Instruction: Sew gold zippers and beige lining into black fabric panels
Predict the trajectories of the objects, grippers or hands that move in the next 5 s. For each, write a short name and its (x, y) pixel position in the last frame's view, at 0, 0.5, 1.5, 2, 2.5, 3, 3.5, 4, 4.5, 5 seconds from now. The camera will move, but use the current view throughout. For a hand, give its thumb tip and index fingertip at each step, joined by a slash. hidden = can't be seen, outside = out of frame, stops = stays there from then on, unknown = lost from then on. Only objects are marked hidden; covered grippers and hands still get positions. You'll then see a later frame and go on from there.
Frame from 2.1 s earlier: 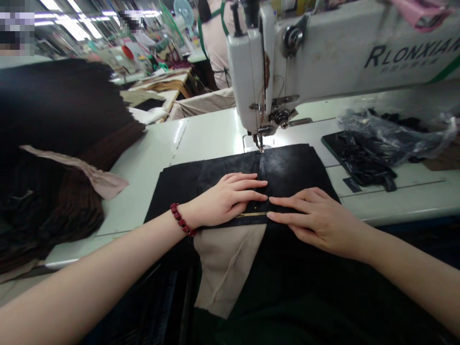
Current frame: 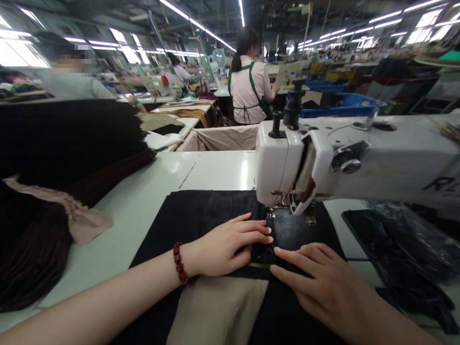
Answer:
black fabric panel with gold zipper and beige lining: (252, 259) (248, 236) (246, 246) (247, 250) (249, 248) (247, 248) stops
pink thread snips: (456, 134) (456, 134) (456, 134) (420, 297) (286, 230) (283, 240) (284, 233) (282, 233) (282, 239) outside
left hand: (249, 249)/(276, 245) (250, 228)/(268, 225) (257, 260)/(277, 240) (255, 259)/(276, 239) (268, 255)/(272, 233) (267, 255)/(274, 234) (267, 255)/(274, 235) (267, 255)/(275, 234) stops
right hand: (303, 281)/(271, 271) (292, 251)/(269, 242) outside/(385, 222) (377, 258)/(365, 280) (288, 235)/(295, 242) (286, 242)/(293, 249) (288, 237)/(295, 243) (286, 237)/(294, 243) (286, 242)/(293, 247) outside/(409, 210)

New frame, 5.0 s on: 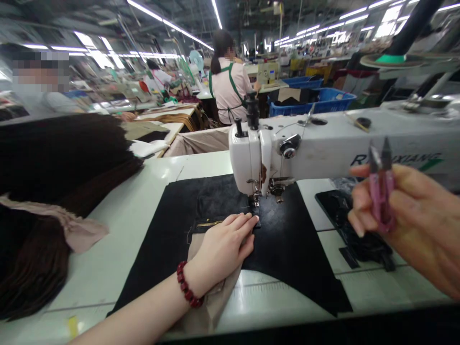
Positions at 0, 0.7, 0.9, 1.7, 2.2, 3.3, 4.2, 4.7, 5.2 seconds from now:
black fabric panel with gold zipper and beige lining: (234, 235) (232, 238) (231, 236) (233, 228) (233, 224) (235, 218) (232, 210) (231, 212) (220, 220)
pink thread snips: (382, 187) (369, 130) stops
left hand: (253, 236)/(261, 219) (254, 238)/(261, 221) (253, 238)/(259, 221) (252, 234)/(257, 219) (251, 230)/(257, 216) (251, 223)/(257, 213) (250, 216)/(255, 209) (251, 217)/(257, 208) (220, 232)/(225, 207)
right hand: (380, 199)/(342, 182) (277, 234)/(260, 226) (276, 229)/(259, 225) (275, 223)/(258, 218) (276, 221)/(259, 215) (275, 217)/(258, 211) (275, 212)/(258, 208) (274, 212)/(259, 208) (290, 269)/(278, 247)

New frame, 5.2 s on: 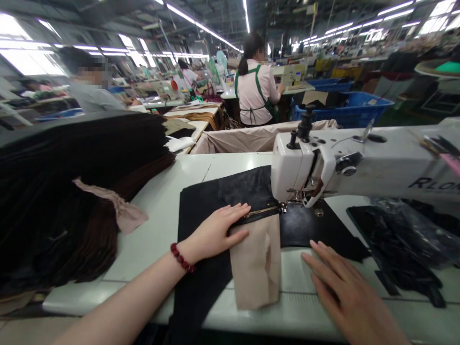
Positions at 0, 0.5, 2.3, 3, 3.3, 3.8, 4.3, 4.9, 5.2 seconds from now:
black fabric panel with gold zipper and beige lining: (248, 220) (250, 240) (266, 252) (264, 249) (265, 244) (264, 252) (268, 263) (272, 267) (275, 270)
left hand: (247, 232)/(253, 208) (256, 260)/(255, 231) (293, 254)/(288, 253) (277, 246)/(284, 223) (274, 245)/(279, 220) (266, 272)/(274, 226) (228, 284)/(243, 263) (224, 270)/(233, 260) (216, 274)/(228, 263)
right hand: (317, 281)/(305, 256) (314, 250)/(302, 241) (229, 286)/(228, 255) (297, 263)/(284, 238) (298, 263)/(285, 237) (304, 283)/(286, 248) (293, 289)/(280, 271) (292, 294)/(281, 274) (288, 297)/(277, 270)

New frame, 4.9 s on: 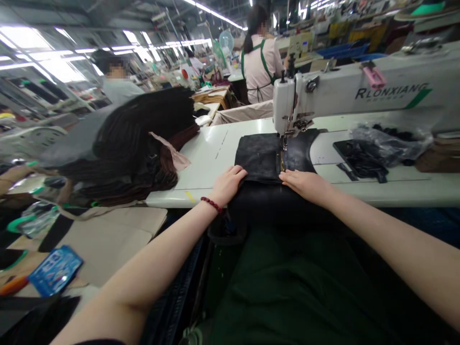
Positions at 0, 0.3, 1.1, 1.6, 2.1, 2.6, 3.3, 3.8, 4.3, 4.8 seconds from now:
left hand: (243, 179)/(248, 176) (239, 180)/(245, 177) (234, 190)/(245, 178) (236, 193)/(244, 179) (277, 182)/(279, 180) (276, 182)/(282, 180) (276, 182)/(282, 179) (282, 182)/(282, 180) (282, 181)/(282, 180) (272, 189)/(288, 184)
right hand: (285, 184)/(279, 179) (282, 184)/(276, 175) (289, 183)/(277, 180) (290, 184)/(279, 179) (288, 180)/(282, 175) (296, 183)/(292, 180) (291, 181)/(287, 180) (295, 182)/(287, 177) (290, 180)/(289, 180) (297, 187)/(293, 190)

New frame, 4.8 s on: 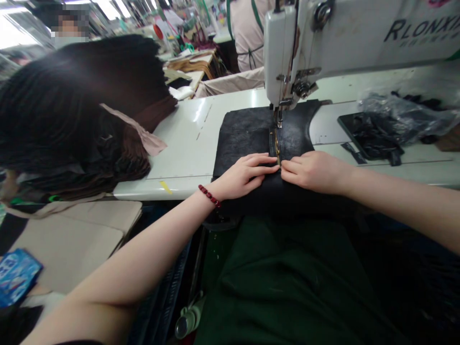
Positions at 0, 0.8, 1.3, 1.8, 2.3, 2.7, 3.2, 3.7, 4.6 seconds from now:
left hand: (263, 176)/(282, 169) (280, 174)/(280, 169) (282, 168)/(280, 169) (283, 167)/(280, 168) (282, 168)/(280, 168) (270, 177)/(283, 171) (264, 181)/(286, 171) (265, 185)/(285, 169) (200, 185)/(217, 175)
right hand: (293, 174)/(287, 177) (297, 168)/(291, 166) (293, 166)/(286, 168) (290, 169)/(289, 169) (290, 168)/(293, 167) (292, 171)/(288, 172) (305, 179)/(294, 176) (298, 176)/(282, 170) (297, 172)/(284, 176)

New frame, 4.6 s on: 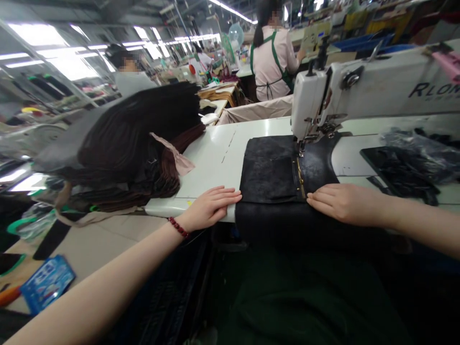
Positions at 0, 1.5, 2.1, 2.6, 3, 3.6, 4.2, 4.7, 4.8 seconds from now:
black fabric panel with gold zipper and beige lining: (286, 192) (287, 187) (287, 188) (286, 190) (289, 188) (289, 186) (286, 180) (287, 184) (286, 184)
left hand: (226, 208)/(243, 200) (256, 195)/(262, 162) (242, 201)/(257, 164) (239, 199)/(257, 163) (302, 181)/(306, 165) unknown
right hand: (323, 204)/(309, 206) (326, 217)/(307, 203) unknown

